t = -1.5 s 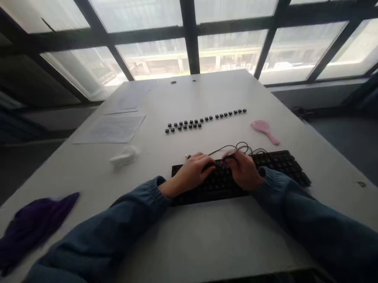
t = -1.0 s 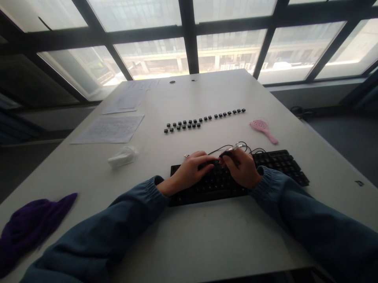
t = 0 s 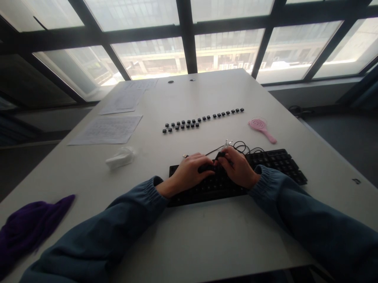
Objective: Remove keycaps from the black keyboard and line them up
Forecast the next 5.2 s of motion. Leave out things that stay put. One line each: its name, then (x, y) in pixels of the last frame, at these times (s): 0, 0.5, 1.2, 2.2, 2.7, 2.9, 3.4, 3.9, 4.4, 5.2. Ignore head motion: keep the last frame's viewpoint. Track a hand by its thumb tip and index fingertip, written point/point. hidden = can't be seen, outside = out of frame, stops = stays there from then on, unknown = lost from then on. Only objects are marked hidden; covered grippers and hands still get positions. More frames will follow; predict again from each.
black-handled wire keycap puller: (221, 155) (220, 157) (223, 150) (222, 149) (225, 145) (227, 145) (230, 142) stops
black keycap: hidden hidden (207, 161) (203, 124) stops
black keycap: hidden hidden hidden hidden hidden (222, 159) (215, 140) (208, 119) (207, 123) (207, 123)
left hand: (214, 173)/(213, 167) (213, 173)/(213, 168) (212, 165)/(209, 160) (204, 125)/(203, 123) (214, 136)/(213, 136) (221, 164)/(222, 158) (217, 143)/(217, 139) (209, 122)/(208, 121) (208, 124)/(207, 122) (206, 128)/(206, 128)
right hand: (219, 159)/(219, 158) (219, 161)/(217, 160) (222, 153)/(221, 153) (221, 154)/(221, 154) (224, 150)/(224, 150) (225, 148)/(225, 150) (227, 144)/(228, 146) stops

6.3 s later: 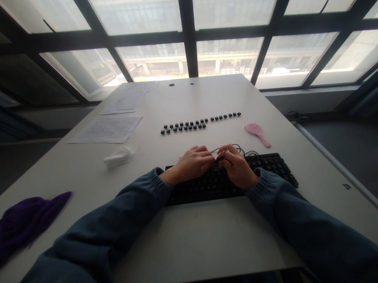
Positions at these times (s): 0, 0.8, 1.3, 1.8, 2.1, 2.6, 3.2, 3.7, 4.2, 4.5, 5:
black-handled wire keycap puller: (220, 159) (218, 161) (219, 161) (220, 158) (218, 164) (219, 159) (220, 165) (222, 157) (226, 150) (226, 150) (227, 147)
black keycap: hidden hidden hidden hidden hidden hidden hidden hidden hidden (218, 163) (206, 131)
left hand: (213, 164)/(213, 165) (217, 172)/(215, 170) (217, 171)/(215, 169) (217, 171)/(216, 169) (216, 171)/(214, 169) (216, 170)/(216, 168) (215, 171)/(215, 169) (216, 170)/(217, 166) (216, 170)/(221, 163) (212, 166)/(220, 164) (206, 134)/(207, 129)
right hand: (221, 160)/(219, 164) (220, 162)/(220, 166) (220, 162)/(219, 164) (220, 158)/(220, 162) (218, 167)/(215, 170) (220, 160)/(218, 163) (220, 167)/(215, 169) (221, 158)/(221, 160) (223, 152)/(226, 154) (223, 150)/(226, 153) (226, 149)/(227, 151)

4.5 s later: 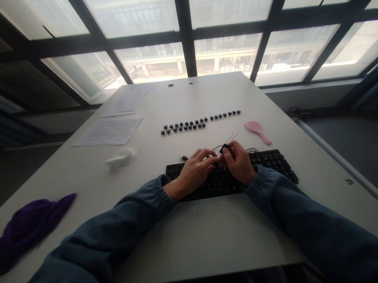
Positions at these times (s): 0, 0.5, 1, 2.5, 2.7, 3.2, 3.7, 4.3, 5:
black-handled wire keycap puller: (225, 148) (226, 145) (224, 146) (226, 150) (222, 152) (222, 157) stops
black keycap: (217, 161) (205, 130) (209, 121) stops
left hand: (212, 165)/(219, 162) (205, 133)/(206, 128) (209, 123)/(209, 122) (220, 160)/(220, 163) (218, 158)/(219, 160) (219, 161)/(218, 161) (218, 163)/(217, 163) (215, 165)/(220, 164) (224, 173)/(222, 164)
right hand: (223, 148)/(226, 151) (225, 147)/(226, 149) (224, 148)/(223, 150) (225, 156)/(227, 160) (223, 158)/(224, 163) (224, 160)/(226, 166) stops

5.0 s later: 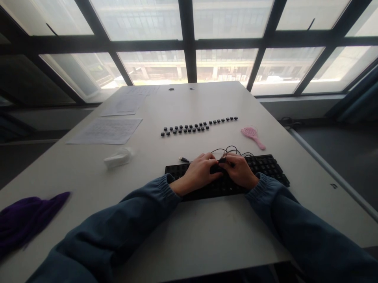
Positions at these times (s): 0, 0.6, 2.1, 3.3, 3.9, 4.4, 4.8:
black-handled wire keycap puller: (223, 160) (228, 156) (229, 156) (239, 167) (239, 168) (247, 156) (285, 128)
black keycap: hidden hidden hidden (221, 166) (212, 118) (213, 123) (213, 126)
left hand: (221, 175)/(219, 167) (223, 168)/(222, 163) (221, 165)/(224, 163) (226, 165)/(222, 171) (214, 124)/(212, 120) (214, 126)/(214, 124) (215, 126)/(213, 123)
right hand: (220, 164)/(223, 169) (224, 159)/(225, 164) (224, 160)/(225, 165) (229, 171)/(228, 175) (229, 171)/(228, 176) (238, 159)/(236, 162) (275, 127)/(269, 131)

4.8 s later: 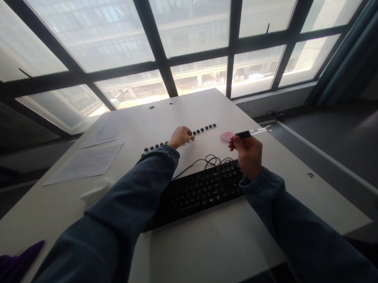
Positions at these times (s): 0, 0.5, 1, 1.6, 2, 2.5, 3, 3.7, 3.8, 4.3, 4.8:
black keyboard: (208, 190) (208, 190) (208, 190) (208, 190) (208, 190) (205, 188) (188, 193) stops
black-handled wire keycap puller: (243, 134) (222, 148) (204, 164) (203, 168) (205, 171) (201, 171) (187, 176) stops
left hand: (194, 138)/(192, 135) (206, 160)/(209, 159) (197, 180)/(199, 180) (199, 174)/(201, 176) (198, 177)/(200, 179) (202, 195)/(201, 180) (184, 199)/(185, 185) (186, 193)/(187, 182) (186, 190)/(187, 185) (185, 191)/(188, 185) (184, 192)/(185, 175)
right hand: (234, 136)/(232, 139) (216, 154)/(215, 157) (202, 173)/(199, 168) (206, 174)/(197, 170) (207, 176)/(198, 173) (200, 175)/(203, 179) (185, 179)/(187, 185) (184, 181)/(186, 184) (183, 182)/(185, 184) (185, 182)/(188, 187) (186, 181)/(186, 183)

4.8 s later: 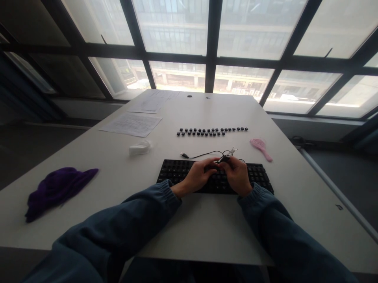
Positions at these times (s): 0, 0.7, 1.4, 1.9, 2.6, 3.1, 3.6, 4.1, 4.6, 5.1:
black-handled wire keycap puller: (225, 159) (227, 157) (230, 155) (231, 154) (233, 153) (246, 148) (245, 147) (227, 156) (234, 154) (232, 159)
black keycap: hidden hidden (220, 161) (221, 163) (217, 129) (231, 130) (228, 134) stops
left hand: (216, 172)/(220, 159) (217, 170)/(220, 158) (214, 164)/(220, 165) (217, 166)/(222, 166) (217, 133)/(218, 130) (228, 133)/(231, 131) (232, 127)/(233, 126) (224, 145)/(222, 146) (222, 155)/(222, 154) (206, 170)/(209, 171)
right hand: (222, 163)/(220, 165) (223, 160)/(222, 164) (224, 156)/(224, 160) (224, 155)/(225, 159) (227, 154)/(227, 158) (240, 148)/(239, 153) (240, 148)/(240, 154) (230, 156)/(228, 160) (227, 155)/(225, 153) (223, 160)/(225, 161)

